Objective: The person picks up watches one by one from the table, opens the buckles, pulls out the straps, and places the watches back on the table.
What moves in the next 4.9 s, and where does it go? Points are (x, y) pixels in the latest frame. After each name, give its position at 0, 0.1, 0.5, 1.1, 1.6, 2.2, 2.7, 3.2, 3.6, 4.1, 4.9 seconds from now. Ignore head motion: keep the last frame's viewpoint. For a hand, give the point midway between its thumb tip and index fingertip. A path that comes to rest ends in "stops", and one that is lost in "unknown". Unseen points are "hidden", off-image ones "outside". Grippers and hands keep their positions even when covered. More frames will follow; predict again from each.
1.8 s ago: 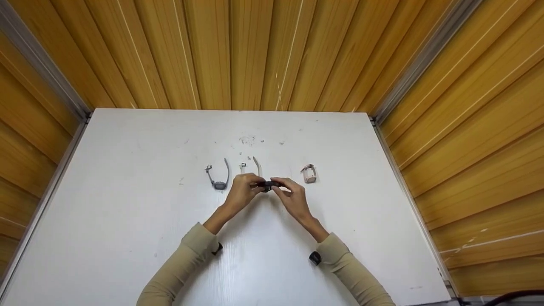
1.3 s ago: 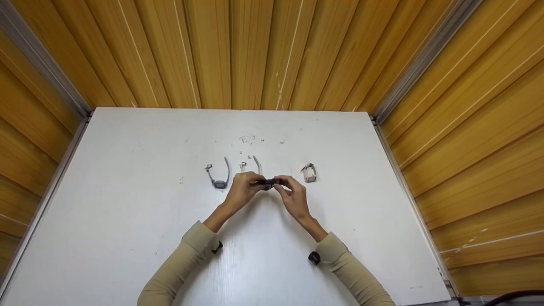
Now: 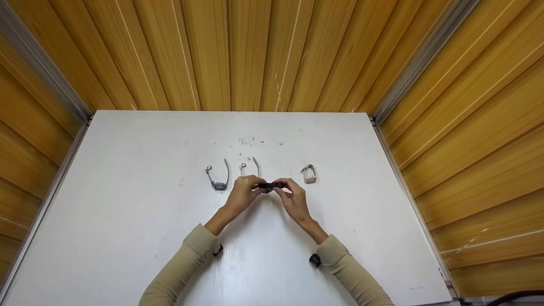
right hand: (279, 188) (280, 187) (283, 185) (280, 188) (283, 185) (291, 177) (283, 183) (280, 187) stops

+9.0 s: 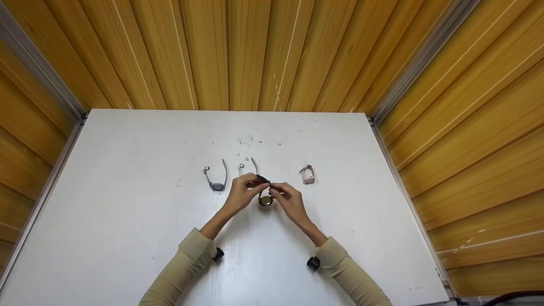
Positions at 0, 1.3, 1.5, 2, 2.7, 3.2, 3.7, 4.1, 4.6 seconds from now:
black wristwatch: (266, 195) (271, 199) (272, 199) (282, 183) (279, 180) (281, 181) (278, 175) stops
left hand: (273, 186) (266, 179) (266, 179) (274, 168) (274, 168) (276, 172) (307, 167) (309, 176) (304, 167)
right hand: (274, 191) (282, 189) (286, 183) (295, 170) (292, 170) (291, 172) (320, 168) (316, 176) (309, 168)

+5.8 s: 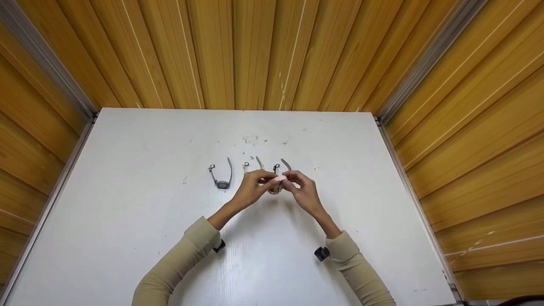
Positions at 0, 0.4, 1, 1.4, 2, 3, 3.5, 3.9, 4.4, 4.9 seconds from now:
left hand: (284, 182) (282, 185) (279, 185) (279, 186) (279, 187) (279, 189) stops

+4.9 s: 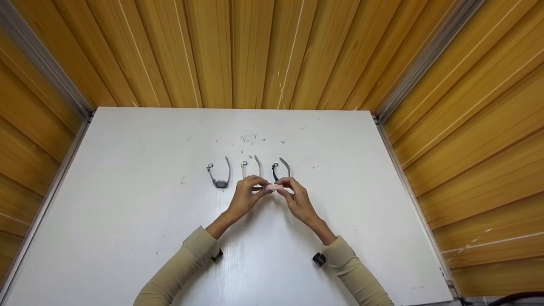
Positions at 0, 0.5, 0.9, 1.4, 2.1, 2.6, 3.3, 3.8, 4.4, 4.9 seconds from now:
right hand: (281, 190) (280, 188) (280, 192) (284, 189) (293, 180) (284, 187) stops

